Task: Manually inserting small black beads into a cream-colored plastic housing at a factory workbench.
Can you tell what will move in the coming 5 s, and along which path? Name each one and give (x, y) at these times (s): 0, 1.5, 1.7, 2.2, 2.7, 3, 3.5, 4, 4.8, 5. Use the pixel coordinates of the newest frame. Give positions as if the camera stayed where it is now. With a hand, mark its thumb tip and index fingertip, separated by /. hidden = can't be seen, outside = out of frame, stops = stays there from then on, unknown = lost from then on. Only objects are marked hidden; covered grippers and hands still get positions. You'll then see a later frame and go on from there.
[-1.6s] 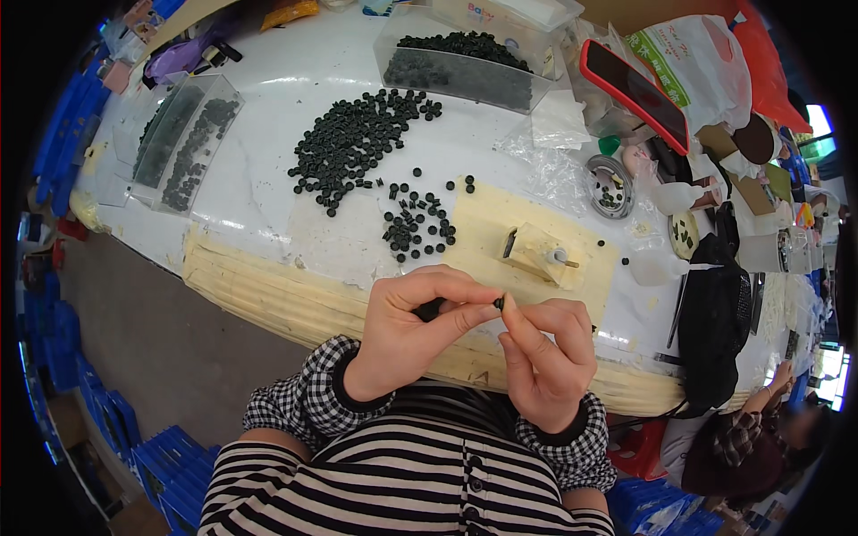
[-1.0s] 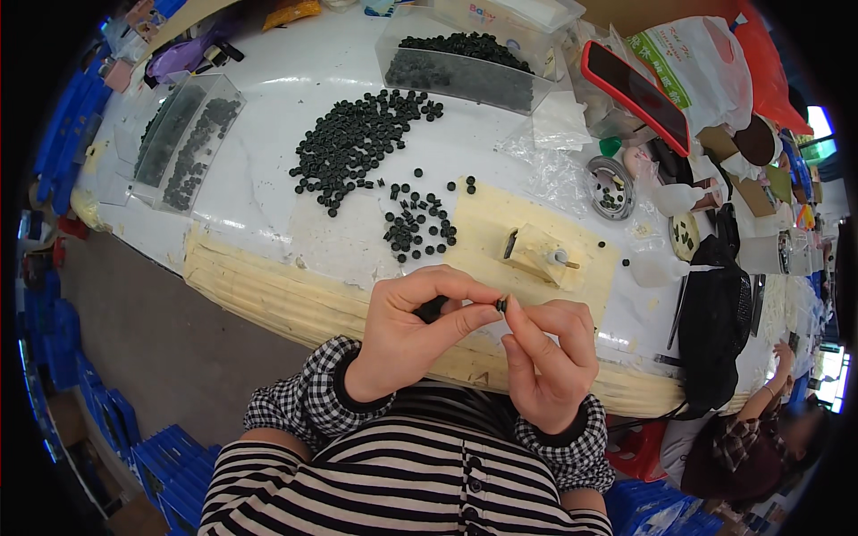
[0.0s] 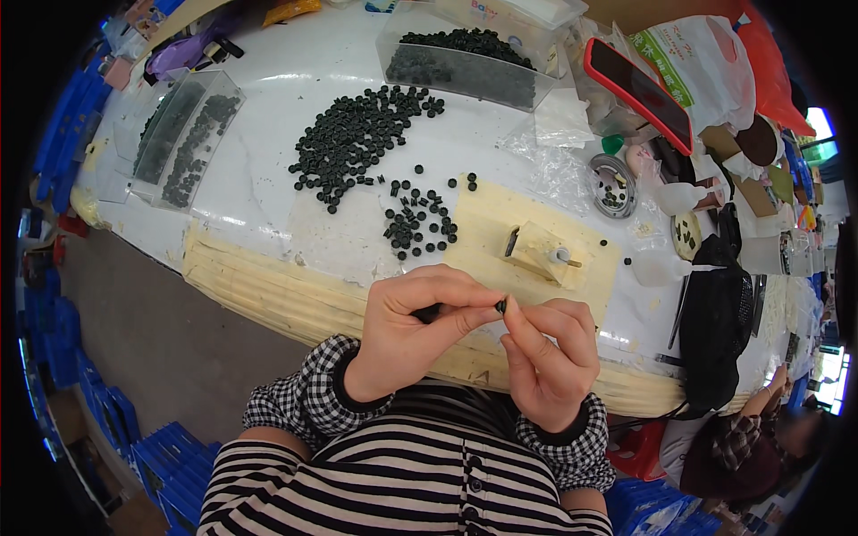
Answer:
needle applicator with tan handle: (574, 263) (574, 263) (574, 263) (574, 263) (574, 263) (574, 263) (574, 263) (605, 285) (543, 307) (542, 307)
handful of small black plastic parts: (426, 314) (454, 331) (455, 331) (434, 317) hidden hidden hidden hidden hidden hidden
small black round plastic part: hidden (479, 308) (479, 308) (499, 307) (491, 296) (494, 296) (493, 291) (494, 295) (502, 302) (504, 304)
left hand: (485, 317)/(492, 299) (464, 328)/(503, 265) (468, 326)/(504, 265) (480, 309)/(501, 292) (472, 293)/(501, 283) (474, 294)/(504, 281) (473, 288)/(502, 274) (472, 287)/(496, 274) unknown
right hand: (499, 336)/(504, 302) (499, 318)/(494, 290) (498, 318)/(495, 299) (506, 318)/(516, 302) (512, 319)/(520, 304) (507, 320)/(507, 300) (581, 278)/(593, 253) (601, 293)/(618, 279) (555, 303)/(555, 294) (562, 302)/(562, 294)

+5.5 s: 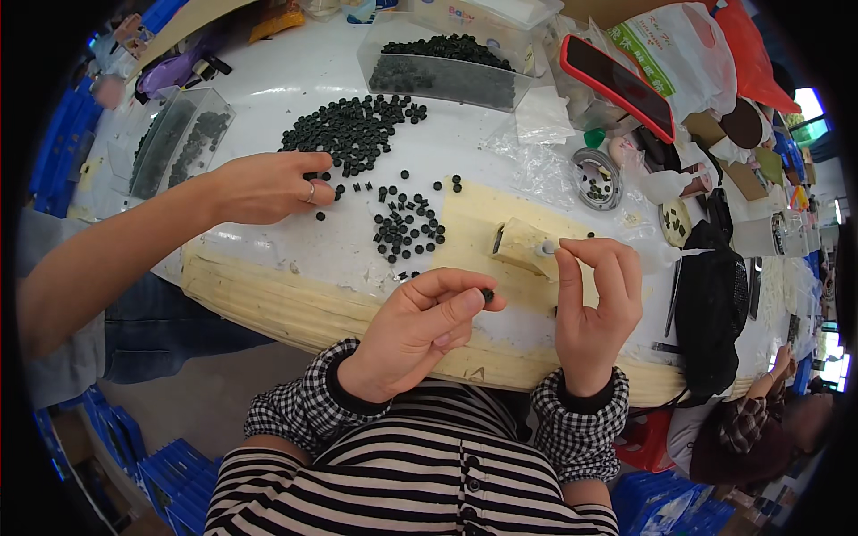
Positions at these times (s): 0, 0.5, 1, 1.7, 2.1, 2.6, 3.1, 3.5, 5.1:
handful of small black plastic parts: hidden (427, 305) (425, 308) (417, 309) (418, 312) (418, 317) (418, 312) (417, 312) (414, 320)
left hand: (467, 296)/(489, 279) (472, 303)/(485, 284) (479, 307)/(487, 287) (473, 310)/(481, 291) (477, 313)/(484, 291) (473, 313)/(480, 295) (473, 314)/(480, 296) (474, 313)/(481, 294) (474, 318)/(477, 301)
right hand: (566, 256)/(574, 243) (497, 326)/(494, 291) (498, 328)/(498, 294) (505, 332)/(509, 312) (505, 325)/(508, 295) (491, 329)/(492, 298) stops

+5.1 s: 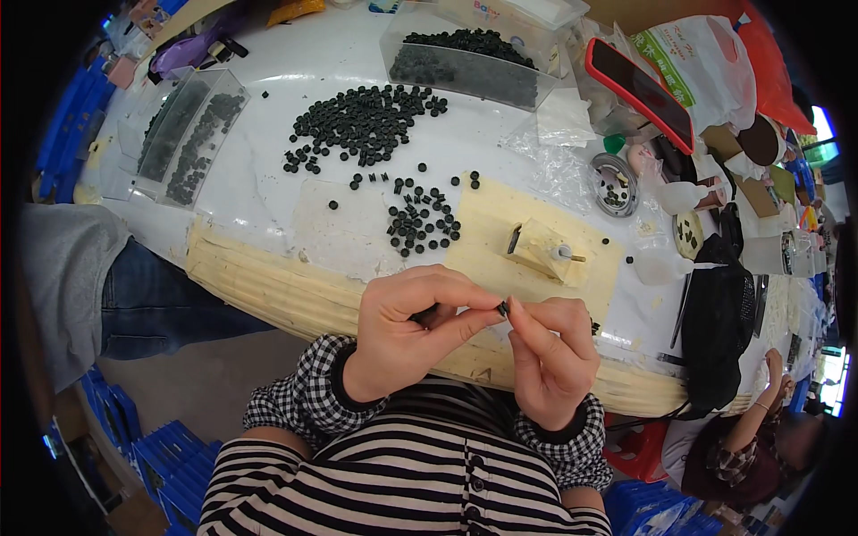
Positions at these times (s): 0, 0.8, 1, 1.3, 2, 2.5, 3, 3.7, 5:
needle applicator with tan handle: (578, 257) (578, 257) (578, 257) (578, 257) (578, 257) (578, 257) (578, 257) (578, 257) (547, 305)
handful of small black plastic parts: (425, 316) (425, 318) (424, 316) (423, 312) (399, 290) (452, 326) (462, 343) hidden hidden
small black round plastic part: hidden hidden hidden hidden hidden (471, 310) (507, 309) (494, 294) hidden
left hand: (486, 318)/(490, 301) (484, 315)/(496, 294) (484, 313)/(494, 294) (484, 313)/(497, 293) (390, 233)/(433, 233) (452, 255)/(517, 265) (486, 295)/(522, 292) (477, 287)/(497, 278) unknown

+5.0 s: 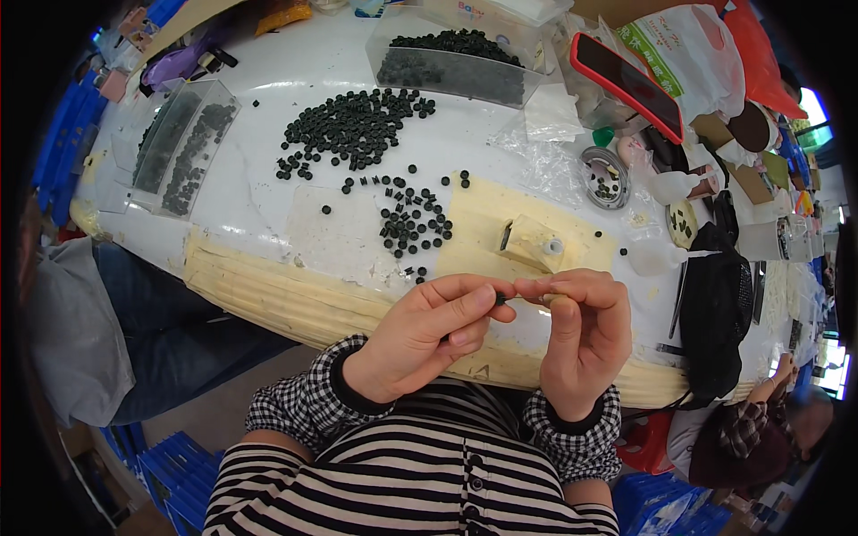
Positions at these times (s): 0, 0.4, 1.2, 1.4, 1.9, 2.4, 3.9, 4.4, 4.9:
needle applicator with tan handle: (540, 299) (593, 258) (569, 252) stops
handful of small black plastic parts: hidden hidden (429, 309) (429, 304) (426, 311) (427, 305) (418, 311) (391, 276) hidden
small black round plastic part: hidden (491, 293) (498, 293) (497, 293) (498, 300) (497, 300) (494, 303) (461, 263) hidden
right hand: (550, 299)/(552, 289) (602, 263)/(606, 260) (506, 323)/(506, 291) (503, 323)/(503, 294) unknown

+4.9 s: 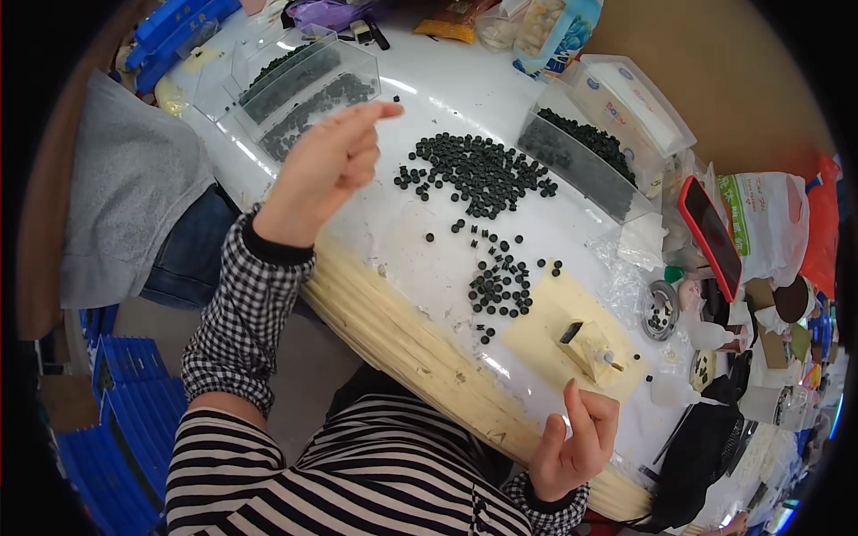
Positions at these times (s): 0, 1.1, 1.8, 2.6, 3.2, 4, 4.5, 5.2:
handful of small black plastic parts: hidden hidden hidden (257, 160) (472, 364) (500, 399) (500, 388) (500, 372)
small black round plastic part: hidden hidden hidden hidden hidden (539, 384) (552, 386) (558, 385)
left hand: (375, 108)/(398, 111) (192, 35)/(184, 45) (261, 26)/(259, 25) (332, 122)/(336, 110) (487, 332)/(517, 328) (536, 363)/(553, 381) (543, 372)/(562, 383) (545, 384)/(559, 379)
right hand: (550, 411)/(568, 383) (544, 412)/(553, 384) (546, 408)/(554, 381) (541, 406)/(554, 380) (621, 431)/(633, 429) (544, 414)/(567, 395) (553, 398)/(571, 387) (549, 405)/(567, 387)

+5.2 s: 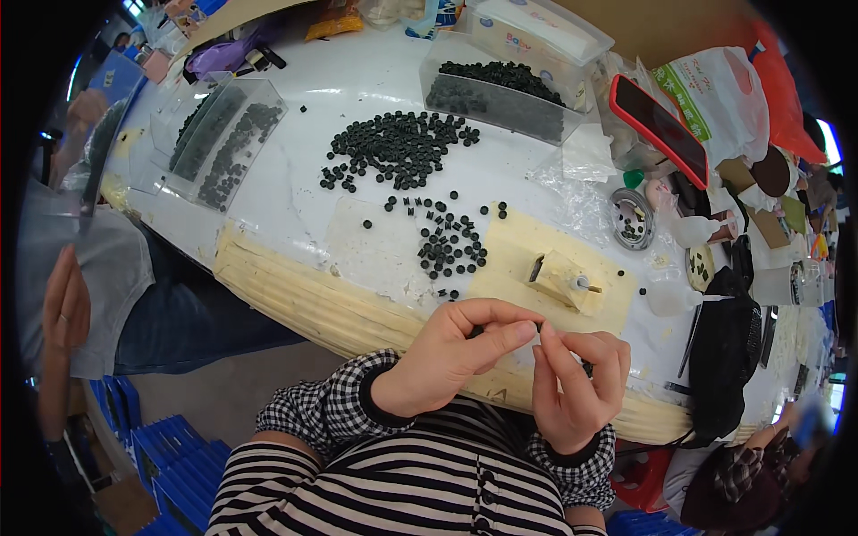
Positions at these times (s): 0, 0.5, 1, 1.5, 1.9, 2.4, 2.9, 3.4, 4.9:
small black round plastic part: (539, 327) (548, 330) (554, 335) (547, 343) (547, 345) (548, 347) (549, 340) (526, 327) (532, 333)
left hand: (524, 329)/(540, 320) (533, 339)/(545, 321) (539, 346)/(550, 328) (532, 355)/(545, 337) (530, 359)/(544, 335) (531, 361)/(542, 336) (529, 352)/(541, 332) (514, 332)/(528, 320) (517, 341)/(527, 319)
right hand: (539, 349)/(545, 326) (544, 351)/(551, 329) (547, 359)/(553, 337) (544, 365)/(549, 342) (541, 368)/(547, 344) (545, 366)/(551, 345) (546, 366)/(552, 342) (538, 360)/(548, 336) (531, 356)/(539, 331)

